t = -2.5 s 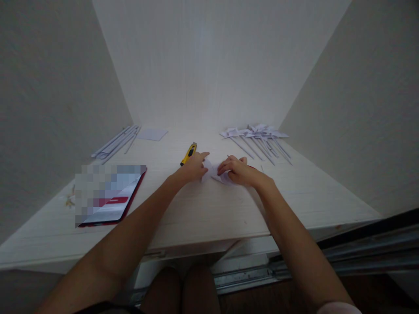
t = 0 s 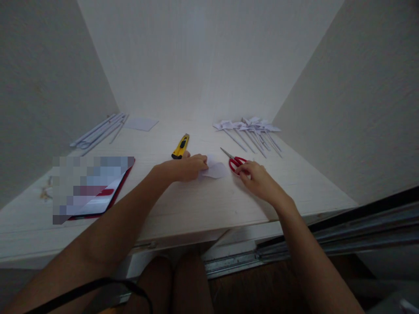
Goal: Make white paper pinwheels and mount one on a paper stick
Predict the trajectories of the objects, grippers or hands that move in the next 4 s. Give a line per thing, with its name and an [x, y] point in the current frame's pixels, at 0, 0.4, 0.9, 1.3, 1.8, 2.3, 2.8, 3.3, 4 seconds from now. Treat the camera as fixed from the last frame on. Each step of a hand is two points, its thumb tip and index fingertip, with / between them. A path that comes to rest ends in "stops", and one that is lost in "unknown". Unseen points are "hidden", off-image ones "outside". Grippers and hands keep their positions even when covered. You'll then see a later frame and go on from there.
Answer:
left hand: [195, 169]/[205, 174] [201, 174]/[203, 178] [202, 175]/[205, 177] [199, 176]/[206, 178] [200, 176]/[205, 179] [200, 176]/[205, 179] [197, 175]/[206, 177] stops
right hand: [240, 172]/[235, 175] [223, 172]/[226, 173] [218, 178]/[226, 168] [217, 174]/[227, 167] [218, 172]/[224, 167] [218, 172]/[221, 162] [220, 171]/[213, 166] [216, 172]/[208, 168] [212, 171]/[207, 170]

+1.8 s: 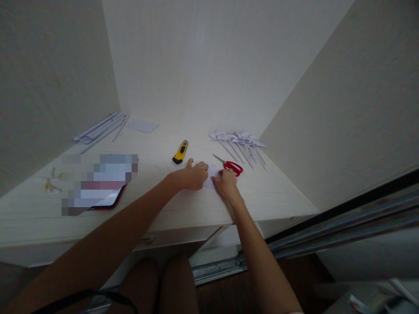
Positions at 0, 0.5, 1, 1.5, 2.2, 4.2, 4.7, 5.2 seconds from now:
right hand: [213, 177]/[218, 174] [214, 177]/[217, 169] [216, 177]/[209, 172] [212, 177]/[204, 173] stops

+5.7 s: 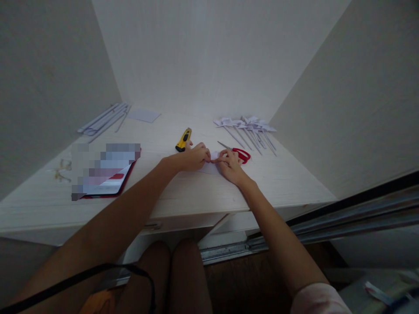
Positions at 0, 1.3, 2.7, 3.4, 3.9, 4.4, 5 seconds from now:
left hand: [203, 160]/[209, 164] [202, 161]/[208, 164] [203, 160]/[208, 165] [202, 158]/[210, 163] [203, 158]/[209, 163] [203, 160]/[206, 166] [206, 169]/[208, 175]
right hand: [219, 161]/[211, 163] [213, 174]/[214, 172] [213, 161]/[211, 155] [211, 161]/[212, 159] [213, 161]/[211, 164] [219, 164]/[212, 164] [218, 167]/[213, 168]

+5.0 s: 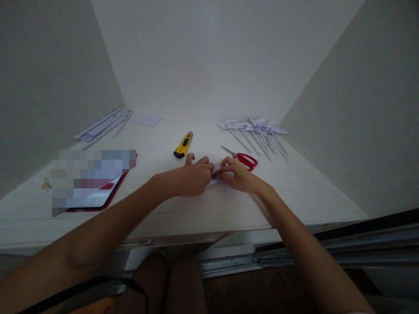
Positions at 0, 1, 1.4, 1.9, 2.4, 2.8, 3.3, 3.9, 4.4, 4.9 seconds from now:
white paper pinwheel piece: [215, 174] [216, 184] [216, 183] [217, 186] [217, 184] [217, 184] [219, 190] [218, 193] [218, 186] [222, 185]
yellow utility knife: [184, 145] [184, 145] [184, 145] [184, 145] [184, 145] [184, 145] [184, 145] [189, 143] [260, 152] [267, 159]
left hand: [204, 178]/[207, 184] [200, 188]/[216, 189] [199, 188]/[213, 188] [214, 189]/[215, 188] [214, 191]/[216, 188] [210, 186]/[213, 189] [218, 195]/[215, 190] [224, 203]/[218, 192] [224, 200]/[222, 193] [221, 200]/[222, 189]
right hand: [219, 175]/[213, 176] [223, 180]/[214, 184] [224, 181]/[214, 184] [228, 186]/[217, 187] [229, 181]/[218, 186] [232, 182]/[217, 186] [219, 162]/[212, 168] [184, 149]/[192, 147] [261, 153]/[253, 150] [262, 153]/[254, 155]

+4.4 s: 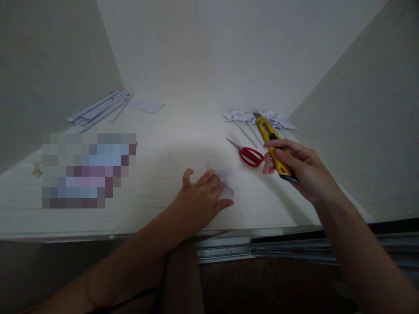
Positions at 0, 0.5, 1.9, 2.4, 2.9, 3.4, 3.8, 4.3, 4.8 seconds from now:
yellow utility knife: [275, 148] [281, 157] [272, 176] [270, 178] [265, 177] stops
right hand: [276, 149]/[266, 145] [276, 149]/[266, 151] [255, 175]/[248, 170] [254, 181]/[249, 174] [256, 182]/[246, 172] stops

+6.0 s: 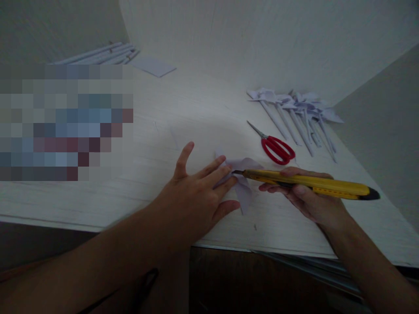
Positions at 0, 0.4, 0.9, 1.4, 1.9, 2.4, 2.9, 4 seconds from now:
yellow utility knife: [309, 184] [307, 179] [307, 183] [309, 186] [310, 188] [311, 140] [256, 132] [255, 130]
left hand: [235, 204]/[241, 188] [237, 204]/[242, 185] [238, 202]/[239, 185] [235, 200]/[240, 186] [232, 196]/[240, 183] [234, 194]/[240, 185] [236, 198]/[246, 179] [237, 198]/[244, 179]
right hand: [295, 187]/[281, 172] [296, 184]/[282, 171] [290, 188]/[279, 171] [291, 192]/[281, 175] [292, 193]/[282, 178] [312, 117]/[299, 130] [254, 106]/[247, 128] [249, 108]/[240, 125]

